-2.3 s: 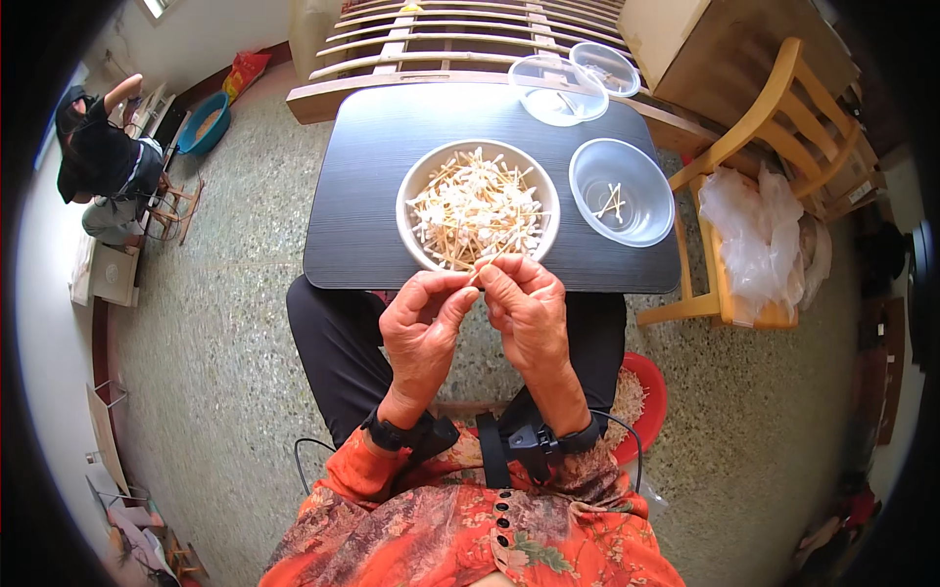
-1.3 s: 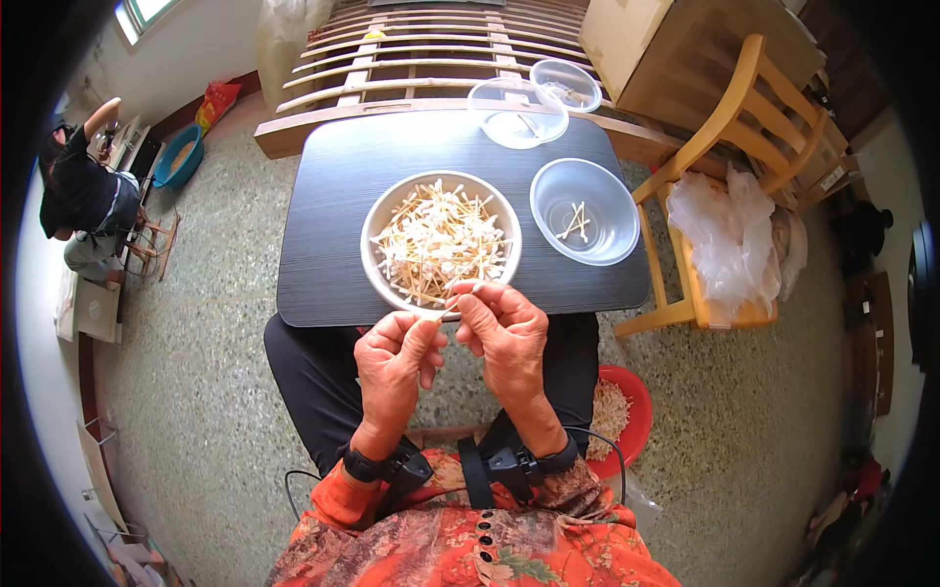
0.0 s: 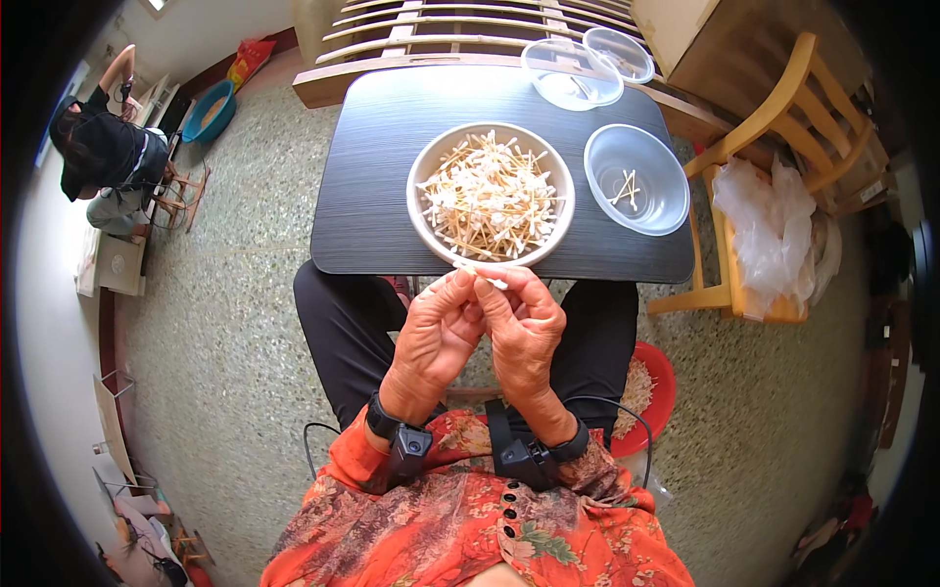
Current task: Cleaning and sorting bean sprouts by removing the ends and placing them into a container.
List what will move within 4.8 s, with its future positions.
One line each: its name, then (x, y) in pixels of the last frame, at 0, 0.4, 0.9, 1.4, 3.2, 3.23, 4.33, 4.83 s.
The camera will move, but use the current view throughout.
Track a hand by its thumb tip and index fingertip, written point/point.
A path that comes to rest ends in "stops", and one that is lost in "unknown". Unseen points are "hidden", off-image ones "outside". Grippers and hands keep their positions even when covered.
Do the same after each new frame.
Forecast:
wooden cotton swab: (482, 276) (516, 256) (540, 235) (569, 172) hidden hidden hidden hidden
left hand: (459, 272)/(479, 269) (483, 286)/(494, 281) (495, 272)/(491, 262) (496, 283)/(495, 272) (490, 251)/(486, 241) (491, 250)/(487, 240) (491, 270)/(483, 269) (493, 272)/(485, 266)
right hand: (481, 285)/(486, 271) (523, 255)/(527, 251) (549, 231)/(548, 229) (579, 152)/(575, 159) (541, 252)/(546, 249) (540, 252)/(546, 249) (537, 239)/(527, 236) (527, 247)/(525, 245)

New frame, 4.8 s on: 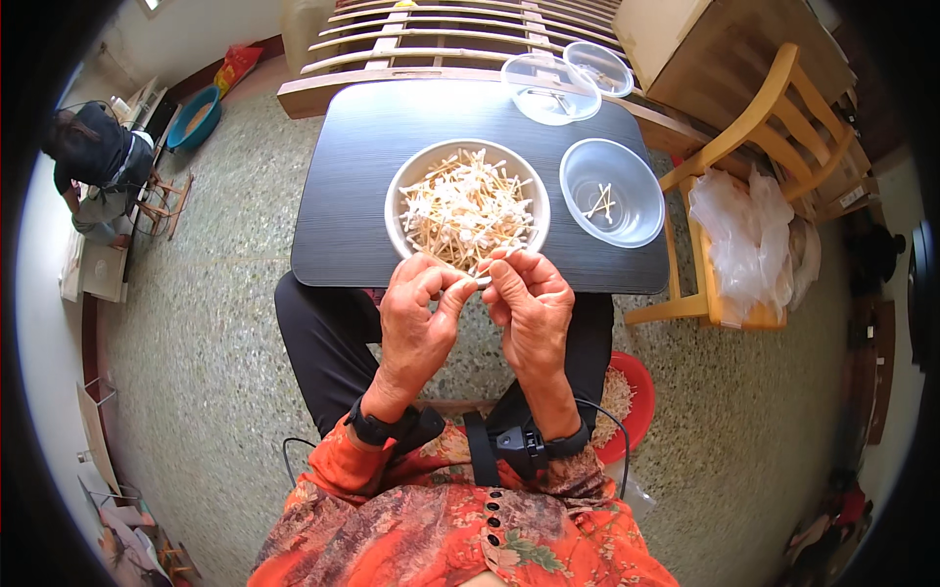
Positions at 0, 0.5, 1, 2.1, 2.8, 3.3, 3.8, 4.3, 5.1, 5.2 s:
wooden cotton swab: (489, 264) (479, 276) (436, 268) (466, 280) (465, 291) (469, 298) (478, 309) (606, 207) hidden hidden
left hand: (468, 284)/(461, 278) (474, 292)/(464, 276) (427, 270)/(424, 266) (449, 286)/(450, 278) (472, 303)/(467, 301) (469, 309)/(470, 305) (478, 319)/(484, 305) (472, 301)/(478, 290) (442, 283)/(438, 271) (443, 283)/(439, 271)
right hand: (501, 259)/(499, 257) (500, 270)/(493, 275) (469, 287)/(465, 287) (483, 287)/(476, 283) (480, 278)/(469, 271) (480, 285)/(466, 279) (499, 290)/(483, 280) (624, 196)/(625, 197) (528, 229)/(533, 222) (527, 227)/(531, 220)

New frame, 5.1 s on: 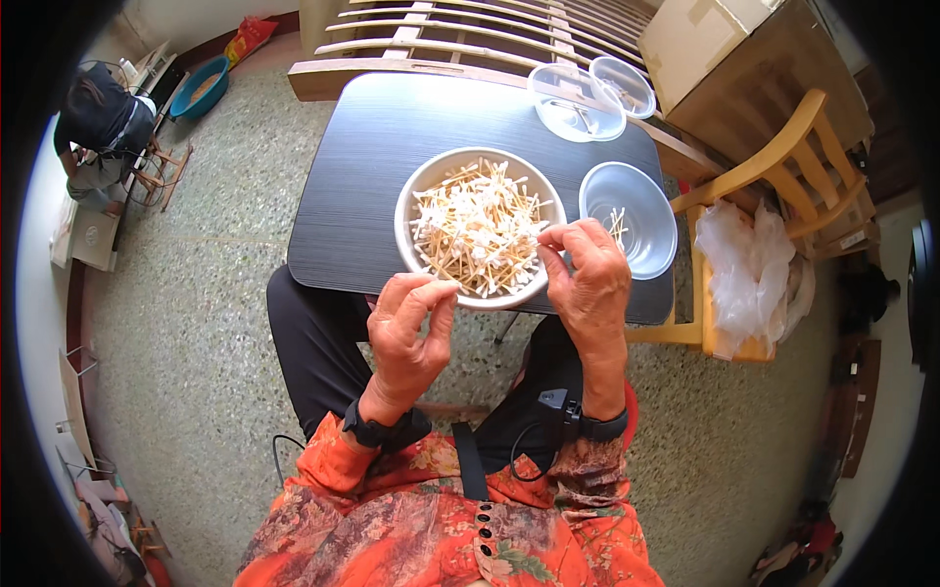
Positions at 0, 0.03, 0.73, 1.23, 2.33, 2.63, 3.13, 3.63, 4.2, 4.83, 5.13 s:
wooden cotton swab: hidden hidden (530, 254) (514, 277) (479, 276) (483, 281) (484, 303) (483, 303) (483, 299) (518, 286) (651, 238)
left hand: (450, 299)/(449, 287) (451, 299)/(450, 287) (453, 292)/(456, 284) (453, 282)/(454, 274) (478, 290)/(471, 285) (471, 286)/(464, 282) (464, 284)/(473, 281) (475, 310)/(464, 300) (461, 292)/(462, 290) (484, 305)/(488, 293) (481, 309)/(475, 295)
right hand: (544, 251)/(550, 245) (544, 249)/(549, 243) (544, 255)/(545, 256) (525, 280)/(524, 276) (489, 278)/(495, 267) (489, 285)/(504, 278) (475, 317)/(493, 311) (493, 307)/(490, 298) (482, 311)/(497, 303) (528, 285)/(538, 286) (646, 236)/(645, 241)

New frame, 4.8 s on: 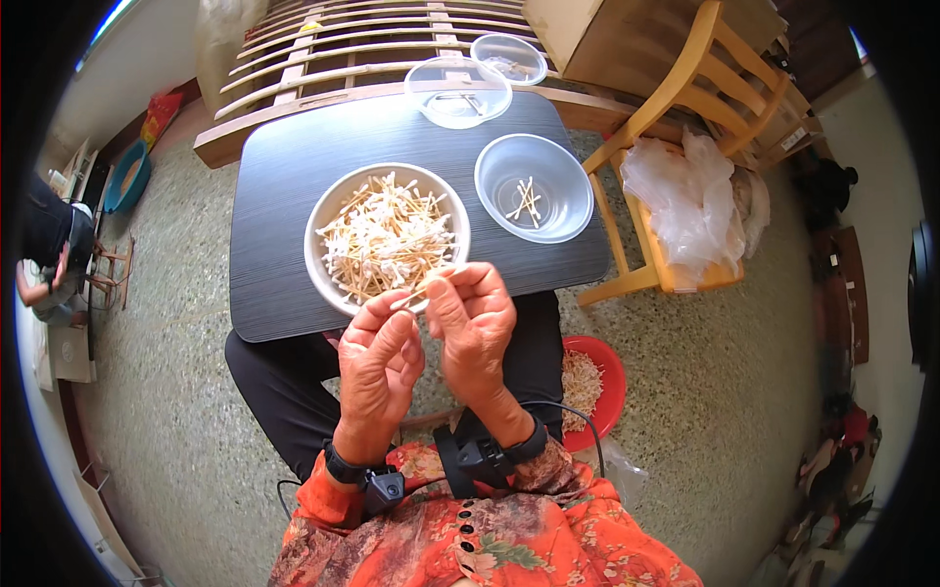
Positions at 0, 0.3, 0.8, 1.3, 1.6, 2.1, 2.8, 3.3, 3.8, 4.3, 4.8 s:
wooden cotton swab: (421, 291) (549, 200) (555, 192) (536, 201) stops
wooden cotton swab: hidden hidden hidden hidden hidden hidden (421, 227) (423, 251) (393, 291) (383, 309) (397, 312)
left hand: (398, 318)/(402, 304) (395, 322)/(388, 310) (387, 319)/(375, 306) (377, 317)/(366, 304) (362, 308)/(352, 295) (369, 313)/(359, 303) (370, 307)/(363, 301) (379, 305)/(367, 295) (378, 303)/(380, 292) (380, 323)/(372, 319) (390, 330)/(384, 324)
right hand: (431, 287)/(443, 284) (550, 199)/(552, 204) (561, 178)/(564, 182) (586, 169)/(588, 170) (511, 214)/(522, 208) (425, 244)/(427, 233) (418, 239)/(425, 231) (428, 247)/(427, 239) (406, 288)/(403, 285) (400, 305)/(389, 297) (419, 297)/(402, 288)

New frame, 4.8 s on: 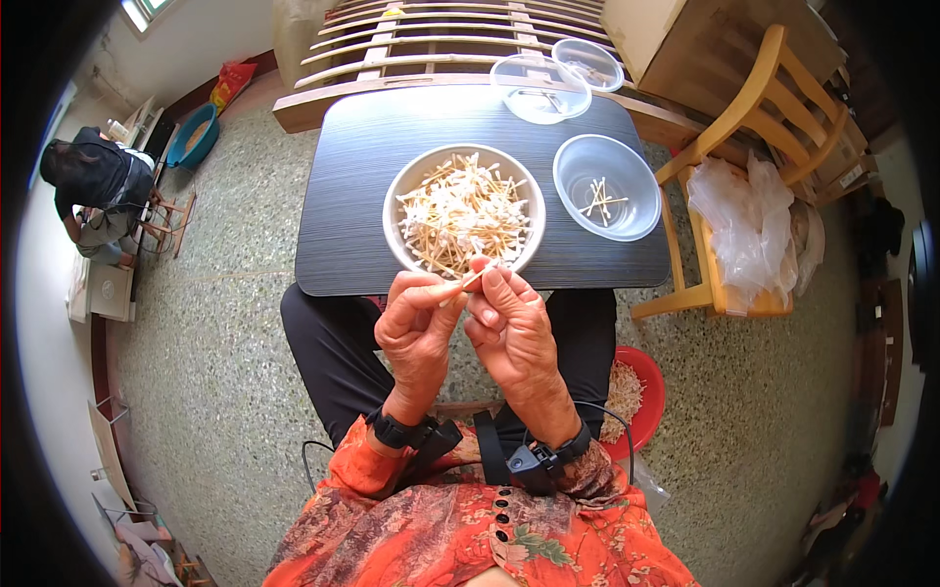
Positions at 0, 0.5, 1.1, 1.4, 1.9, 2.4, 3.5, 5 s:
wooden cotton swab: (470, 282) (467, 288) (485, 283) (492, 280) (474, 291) (492, 314) (502, 313) hidden
left hand: (461, 297)/(457, 290) (458, 299)/(461, 295) (458, 286)/(474, 293) (459, 297)/(472, 290) (471, 303)/(469, 286) (487, 328)/(483, 322) (506, 328)/(504, 328) (457, 297)/(447, 290)
right hand: (494, 271)/(478, 261) (497, 275)/(482, 269) (484, 290)/(494, 284) (501, 283)/(507, 283) (497, 281)/(493, 284) (499, 297)/(495, 299) (516, 296)/(509, 295) (568, 204)/(575, 201)

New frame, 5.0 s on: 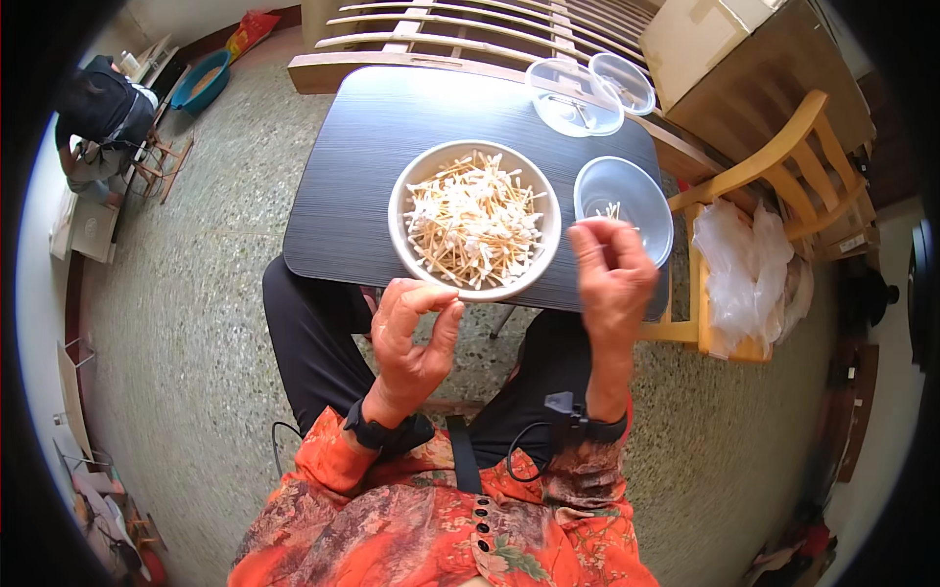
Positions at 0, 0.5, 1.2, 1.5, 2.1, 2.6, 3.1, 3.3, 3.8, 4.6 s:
wooden cotton swab: hidden hidden (525, 243) (489, 288) (469, 308) (484, 331) (470, 314) (465, 319) (467, 330) (474, 327)
left hand: (456, 305)/(449, 297) (445, 302)/(438, 296) (454, 288)/(448, 277) (473, 306)/(467, 283) (452, 317)/(450, 310) (479, 342)/(483, 344) (444, 309)/(456, 310) (440, 310)/(454, 308) (453, 318)/(456, 305) (451, 312)/(461, 299)
right hand: (586, 228)/(593, 225) (494, 259)/(491, 246) (542, 241)/(539, 237) (510, 280)/(504, 284) (489, 305)/(482, 313) (492, 310)/(484, 314) (477, 323)/(481, 321) (466, 332)/(483, 329) (464, 345)/(476, 349) (466, 342)/(482, 331)

